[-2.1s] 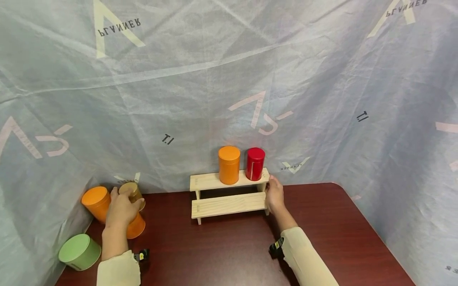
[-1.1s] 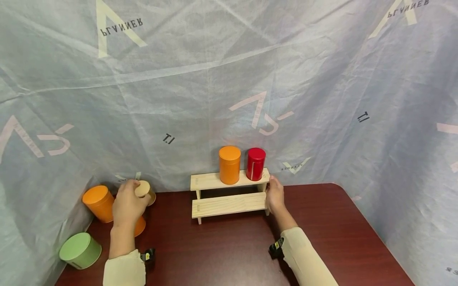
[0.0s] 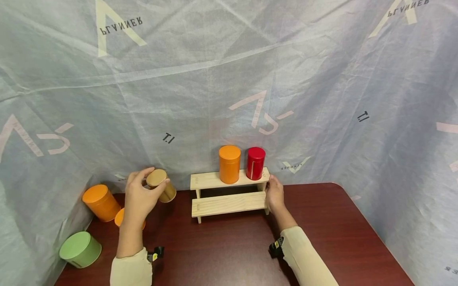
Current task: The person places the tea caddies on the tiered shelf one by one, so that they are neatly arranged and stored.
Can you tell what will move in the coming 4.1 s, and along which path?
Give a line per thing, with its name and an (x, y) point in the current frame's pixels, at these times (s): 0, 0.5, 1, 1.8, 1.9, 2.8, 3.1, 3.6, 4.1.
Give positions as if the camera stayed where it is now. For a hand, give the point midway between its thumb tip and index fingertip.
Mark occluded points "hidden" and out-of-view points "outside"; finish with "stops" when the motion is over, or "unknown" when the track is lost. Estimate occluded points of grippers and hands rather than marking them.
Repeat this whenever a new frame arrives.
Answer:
gold tea tin: (162, 185) (171, 181) (182, 176) (202, 173) (203, 173) (205, 170) stops
left hand: (164, 174) (175, 170) (186, 167) (208, 166) (209, 166) (211, 163) (212, 163) (212, 162) (207, 161)

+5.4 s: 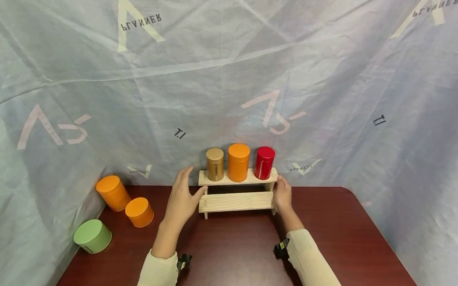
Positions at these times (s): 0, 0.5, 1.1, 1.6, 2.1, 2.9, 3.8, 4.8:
short orange tea tin: (140, 212) (140, 212) (140, 212) (140, 212) (145, 212) (145, 213) (164, 205) (183, 198)
left hand: (202, 177) (189, 185) (164, 190) (145, 201) (143, 205) (144, 204) (161, 194) (182, 190)

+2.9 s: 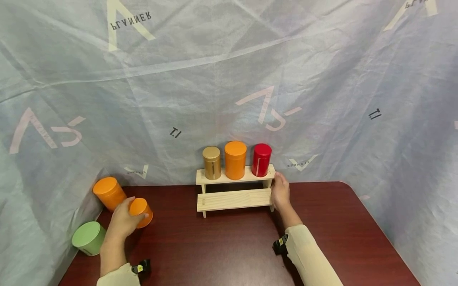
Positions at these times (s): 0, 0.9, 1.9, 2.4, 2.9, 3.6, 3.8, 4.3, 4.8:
short orange tea tin: (140, 213) (158, 204) (175, 197) (191, 194) (208, 196) (223, 197) (228, 198) (238, 199) (244, 198)
left hand: (142, 204) (159, 194) (179, 190) (197, 190) (214, 193) (230, 196) (235, 197) (244, 198) (250, 198)

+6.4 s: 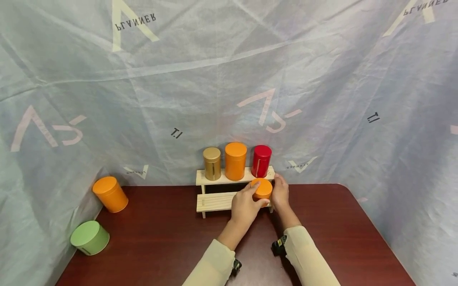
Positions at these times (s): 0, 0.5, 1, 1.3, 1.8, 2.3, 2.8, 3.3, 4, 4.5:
left hand: (267, 190) (267, 190) (264, 190) (261, 189) (255, 193) (250, 195) (232, 192) (215, 187) (192, 183) (171, 183)

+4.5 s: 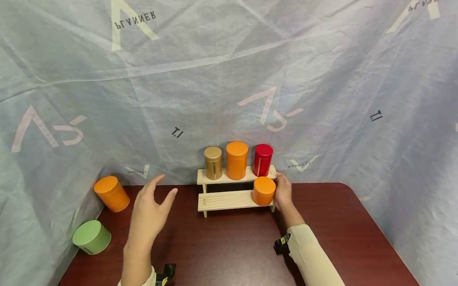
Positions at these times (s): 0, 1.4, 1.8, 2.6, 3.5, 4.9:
light green tea tin: (92, 238) (92, 238) (92, 238) (97, 237) (98, 236) (113, 216)
left hand: (172, 183) (122, 196) (108, 208) (101, 220) (96, 225) (110, 201)

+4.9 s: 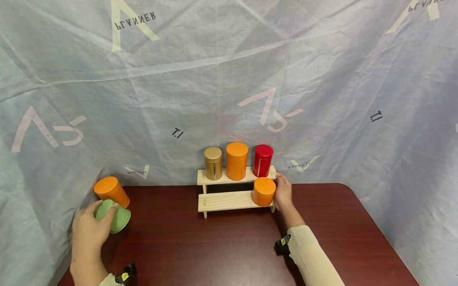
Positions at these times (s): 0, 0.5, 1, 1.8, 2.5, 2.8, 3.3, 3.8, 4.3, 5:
light green tea tin: (113, 216) (123, 210) (128, 208) (136, 205) (142, 202) (144, 202) (151, 200) (160, 200) (167, 200) (178, 202)
left hand: (110, 201) (119, 195) (124, 193) (134, 193) (143, 195) (146, 194) (153, 194) (161, 194) (168, 194) (180, 195)

